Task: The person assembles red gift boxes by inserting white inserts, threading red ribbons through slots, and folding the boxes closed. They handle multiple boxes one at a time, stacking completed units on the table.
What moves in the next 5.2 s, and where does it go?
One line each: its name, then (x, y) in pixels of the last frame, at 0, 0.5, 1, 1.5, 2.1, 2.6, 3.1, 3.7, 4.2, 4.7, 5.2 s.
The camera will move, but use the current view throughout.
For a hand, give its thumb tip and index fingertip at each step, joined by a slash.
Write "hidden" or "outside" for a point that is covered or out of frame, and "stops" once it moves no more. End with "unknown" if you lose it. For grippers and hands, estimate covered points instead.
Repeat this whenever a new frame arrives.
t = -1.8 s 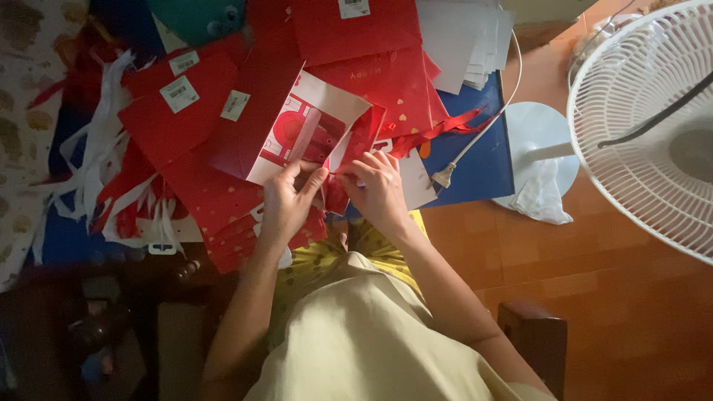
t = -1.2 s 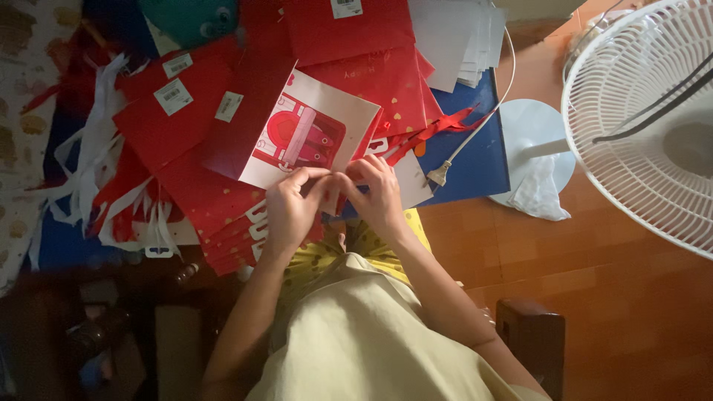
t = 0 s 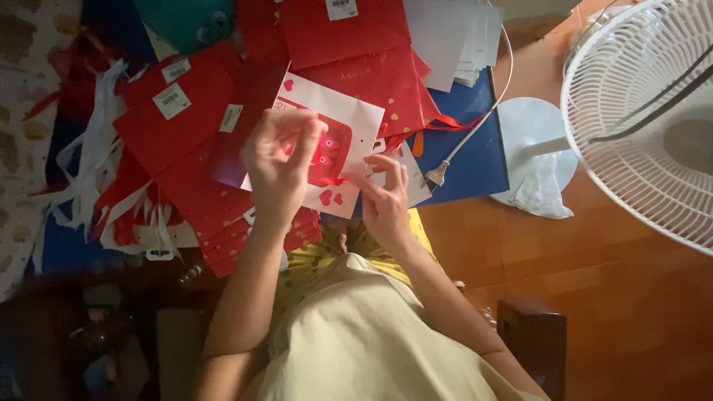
red ribbon: (326, 176) (342, 178) (341, 167) (340, 157) (349, 157) (338, 152) (351, 157) (377, 166) (361, 166) (356, 165) (342, 165)
left hand: (314, 126)/(311, 123) (351, 142)/(351, 136) (349, 141)/(351, 138) (338, 125)/(338, 107) (338, 140)/(346, 131) (319, 125)/(344, 127) (333, 131)/(350, 129) (370, 184)/(350, 149) (347, 166)/(340, 155) (342, 176)/(347, 149) (332, 204)/(345, 173)
right hand: (368, 192)/(346, 174) (380, 162)/(381, 137) (373, 152)/(366, 138) (368, 151)/(366, 152) (397, 138)/(394, 137) (375, 147)/(374, 143) (411, 133)/(405, 134) (430, 129)/(421, 126) (378, 196)/(372, 193) (369, 189)/(378, 144) (344, 191)/(348, 185)

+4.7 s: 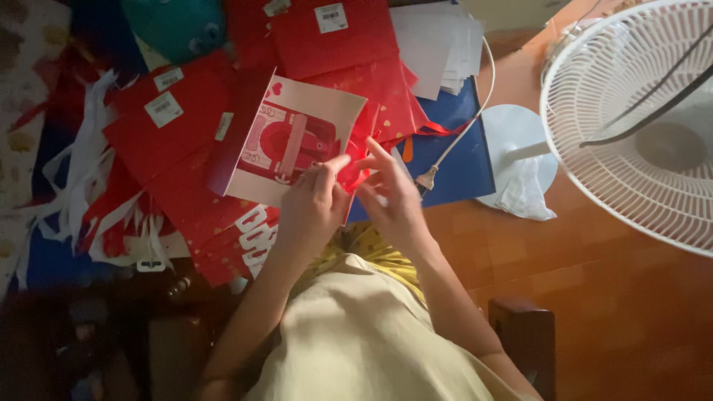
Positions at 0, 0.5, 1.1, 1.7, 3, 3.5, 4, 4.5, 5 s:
white and red printed gift bag: (295, 139) (303, 146) (281, 149) (289, 132) (303, 150) stops
red ribbon: (351, 170) (337, 170) (311, 184) hidden hidden hidden hidden hidden hidden
red ribbon: hidden hidden hidden hidden (390, 165) (385, 190) (395, 192) (401, 227) (396, 236)
left hand: (337, 181)/(343, 154) (330, 208)/(343, 177) (289, 200)/(304, 163) (306, 238)/(314, 232) (382, 183)/(374, 152) (381, 196)/(377, 171) (386, 221)/(380, 200) (377, 255)/(377, 245) (365, 196)/(355, 166)
right hand: (363, 193)/(371, 149) (338, 196)/(342, 191) (338, 232)/(356, 191) (381, 173)/(377, 166) (405, 167)/(404, 162) (416, 191)/(419, 182) (412, 189)/(398, 188) (464, 165)/(457, 162) (451, 194)/(443, 196)

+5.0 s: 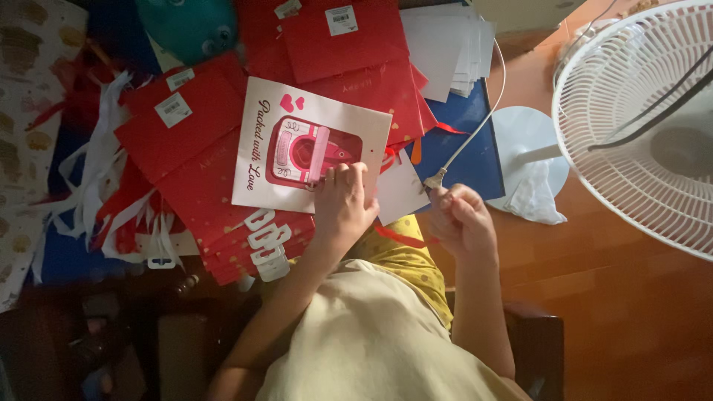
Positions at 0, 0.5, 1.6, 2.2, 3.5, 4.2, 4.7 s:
white and red printed gift bag: (312, 148) (312, 151) (320, 153) (327, 156) (319, 152) (321, 155) (315, 155)
red ribbon: (403, 238) (373, 168) (361, 183) (330, 177) (350, 206) (358, 212) hidden
left hand: (373, 198)/(363, 168) (346, 195)/(340, 179) (349, 179)/(343, 178) (288, 164)/(287, 163) (376, 157)/(365, 154) (370, 176)/(374, 168) (380, 180)/(377, 177)
right hand: (459, 197)/(450, 199) (365, 190)/(366, 182) (380, 182)/(387, 190) (391, 180)/(403, 161) (359, 221)/(355, 202) (406, 182)/(400, 163) (397, 186)/(391, 167)

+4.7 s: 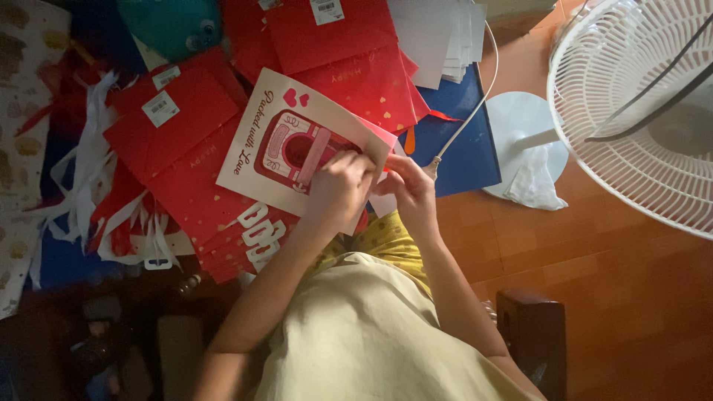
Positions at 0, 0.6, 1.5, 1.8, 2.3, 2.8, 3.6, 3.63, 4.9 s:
red ribbon: hidden hidden (344, 186) (363, 182) (400, 170) (400, 172) (344, 144) (341, 145) (306, 154)
left hand: (372, 172)/(369, 169) (363, 171)/(359, 165) (343, 153)/(349, 161) (345, 153)/(347, 155) (367, 198)/(354, 168) (350, 222)/(348, 183) (294, 180)/(288, 180) (291, 180)/(286, 179) (280, 180)/(277, 171)
right hand: (391, 177)/(383, 158) (371, 172)/(370, 150) (400, 171)/(401, 138) (424, 182)/(427, 146) (459, 166)/(461, 147) (447, 166)/(449, 155) (356, 195)/(346, 173) (350, 201)/(340, 179) (379, 208)/(368, 178)

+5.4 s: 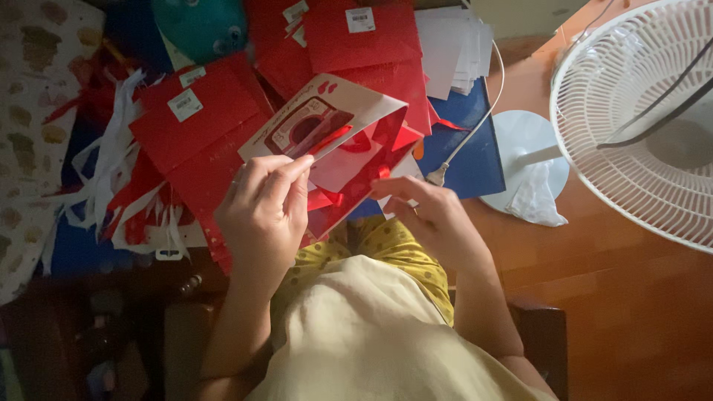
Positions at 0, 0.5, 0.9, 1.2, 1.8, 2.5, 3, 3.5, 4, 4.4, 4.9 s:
white and red printed gift bag: (326, 147) (323, 145) (325, 143) (327, 146) (321, 143) (313, 144) (359, 95) (370, 96) (390, 117) stops
red ribbon: (381, 176) (359, 198) (367, 201) hidden hidden hidden hidden hidden hidden hidden hidden
red ribbon: (329, 140) (327, 141) (334, 144) (338, 147) (324, 138) (361, 190) (419, 148) (421, 144) hidden hidden hidden
left hand: (307, 168)/(307, 158) (307, 168)/(303, 159) (312, 170)/(311, 161) (315, 175)/(317, 164) (302, 164)/(301, 158) (349, 210)/(335, 184) (269, 96)/(240, 53) (312, 61)/(301, 28) (344, 98)/(342, 81) (354, 141)/(368, 118) (364, 162)/(370, 134)
right hand: (391, 200)/(376, 181) (387, 191)/(367, 162) (394, 206)/(374, 187) (393, 199)/(370, 163) (397, 183)/(381, 160) (379, 174)/(369, 159) (387, 178)/(376, 178) (409, 169)/(401, 156) (419, 186)/(414, 163) (380, 173)/(391, 138) (393, 157)/(387, 139)

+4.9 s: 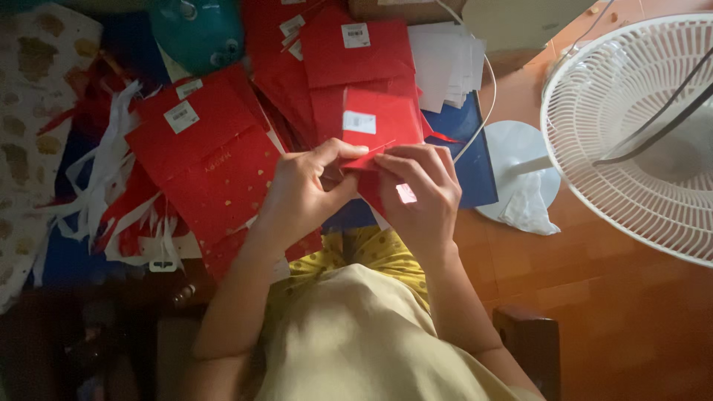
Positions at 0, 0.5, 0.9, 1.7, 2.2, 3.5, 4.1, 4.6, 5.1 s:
white and red printed gift bag: (381, 139) (381, 135) (376, 146) (384, 186) (388, 199) (359, 154) (360, 146) (340, 122) (366, 101)
red ribbon: hidden hidden (437, 140) (458, 191) (447, 260) (397, 216) (378, 208) (362, 201) (384, 148)
left hand: (359, 178)/(364, 150) (344, 176)/(355, 153) (289, 133)/(294, 119) (299, 148)/(299, 132) (320, 186)/(319, 144) (283, 141)/(280, 127) (320, 166)/(272, 110) (274, 111)/(235, 71) (363, 156)/(361, 121)
right hand: (387, 173)/(381, 156) (378, 170)/(375, 162) (471, 203)/(472, 191) (405, 177)/(394, 168) (388, 182)/(374, 171) (441, 231)/(426, 225) (407, 167)/(405, 141) (403, 167)/(409, 140) (427, 137)/(423, 121)

